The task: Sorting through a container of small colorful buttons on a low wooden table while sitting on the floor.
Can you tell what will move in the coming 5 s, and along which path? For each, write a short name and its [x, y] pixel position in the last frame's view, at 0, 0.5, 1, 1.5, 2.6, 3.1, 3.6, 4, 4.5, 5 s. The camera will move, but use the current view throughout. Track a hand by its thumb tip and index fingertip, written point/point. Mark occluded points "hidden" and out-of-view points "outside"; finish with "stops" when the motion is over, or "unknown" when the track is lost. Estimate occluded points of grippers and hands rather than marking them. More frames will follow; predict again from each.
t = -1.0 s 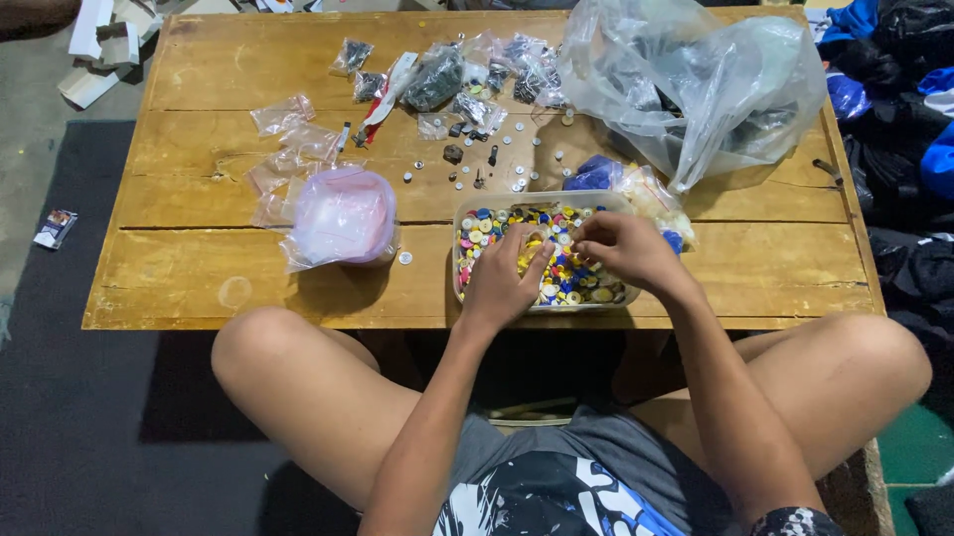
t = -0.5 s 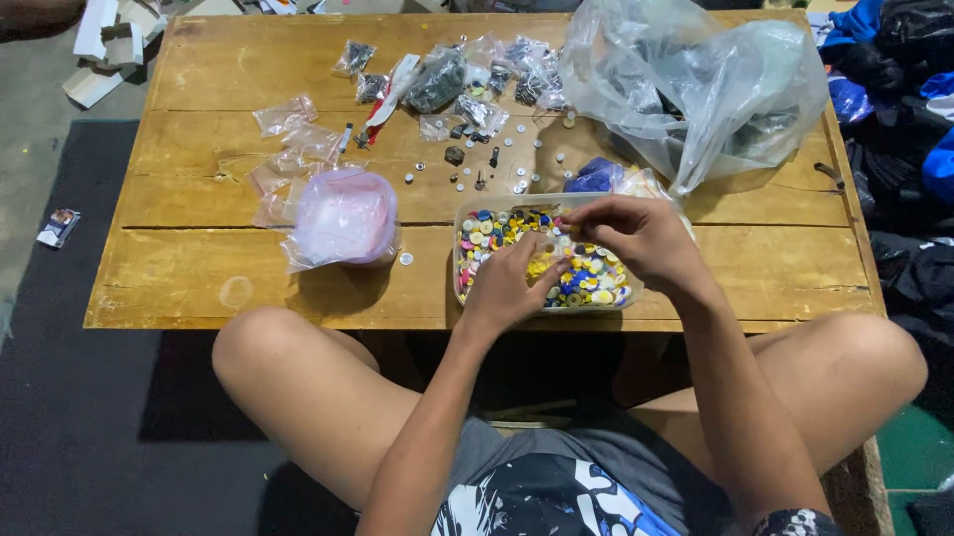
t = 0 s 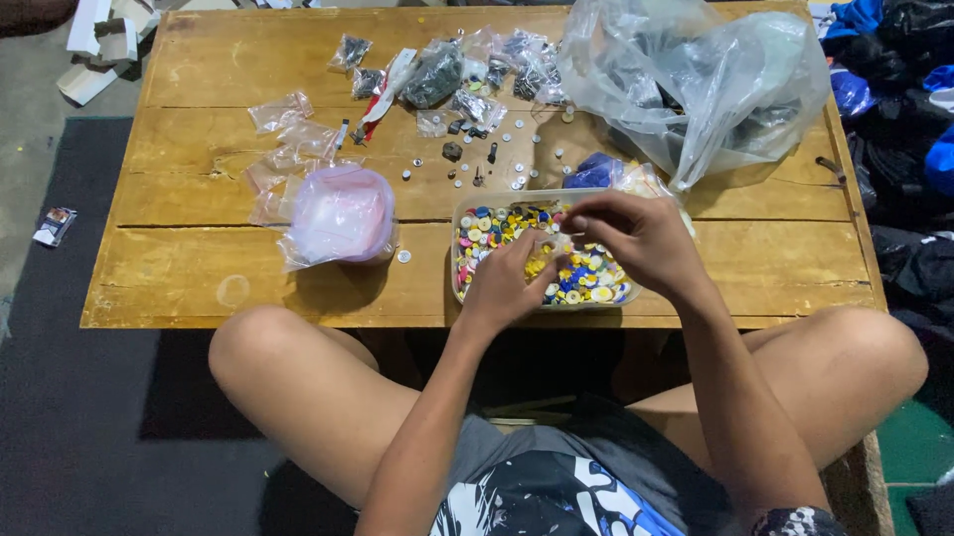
small clear bag of yellow buttons: [543, 256] [527, 251] [526, 251] [526, 251] [527, 249] [525, 248] [523, 248] [525, 248] [530, 251] [536, 256]
left hand: [557, 268]/[552, 249] [547, 239]/[541, 232] [545, 239]/[539, 233] [548, 239]/[540, 235] [545, 239]/[538, 234] [543, 239]/[536, 234] [544, 239]/[536, 236] [544, 238]/[537, 233] [549, 247]/[543, 239] [563, 267]/[546, 246]
right hand: [575, 226]/[563, 211] [550, 279]/[550, 245] [568, 248]/[553, 242] [584, 248]/[559, 227] [549, 264]/[542, 254] [565, 245]/[549, 245] [553, 243]/[547, 237] [557, 235]/[556, 228] [568, 223]/[568, 207] [553, 245]/[539, 224]

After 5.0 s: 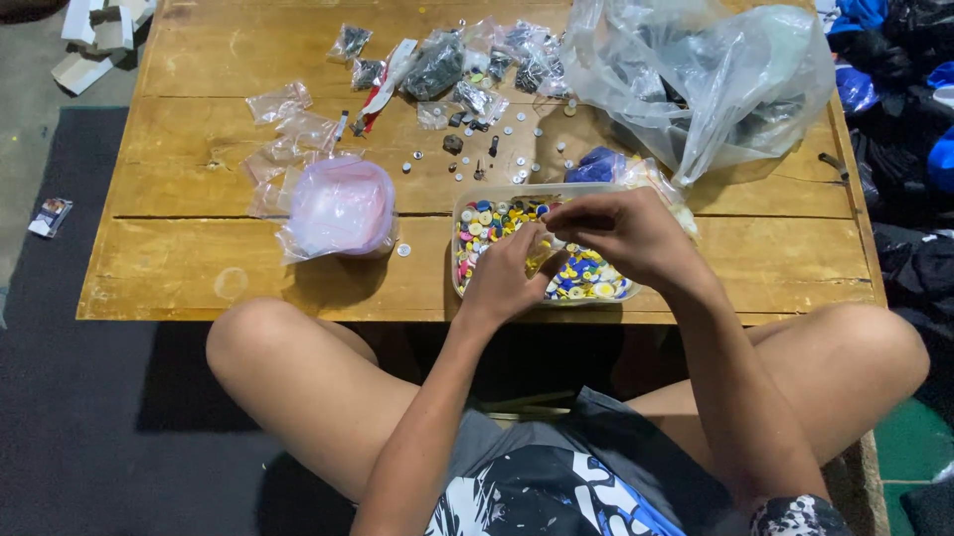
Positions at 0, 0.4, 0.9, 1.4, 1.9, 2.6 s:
small clear bag of yellow buttons: [538, 250] [540, 247] [538, 245] [506, 235] stops
left hand: [564, 262]/[548, 240] [565, 258]/[547, 242] [561, 259]/[544, 243] [532, 225]/[510, 215] [529, 224]/[511, 214] [530, 226]/[516, 221]
right hand: [556, 239]/[541, 218] [559, 232]/[545, 215] [562, 223]/[541, 205] [527, 270]/[523, 253] [580, 241]/[561, 224] [598, 235]/[566, 223]

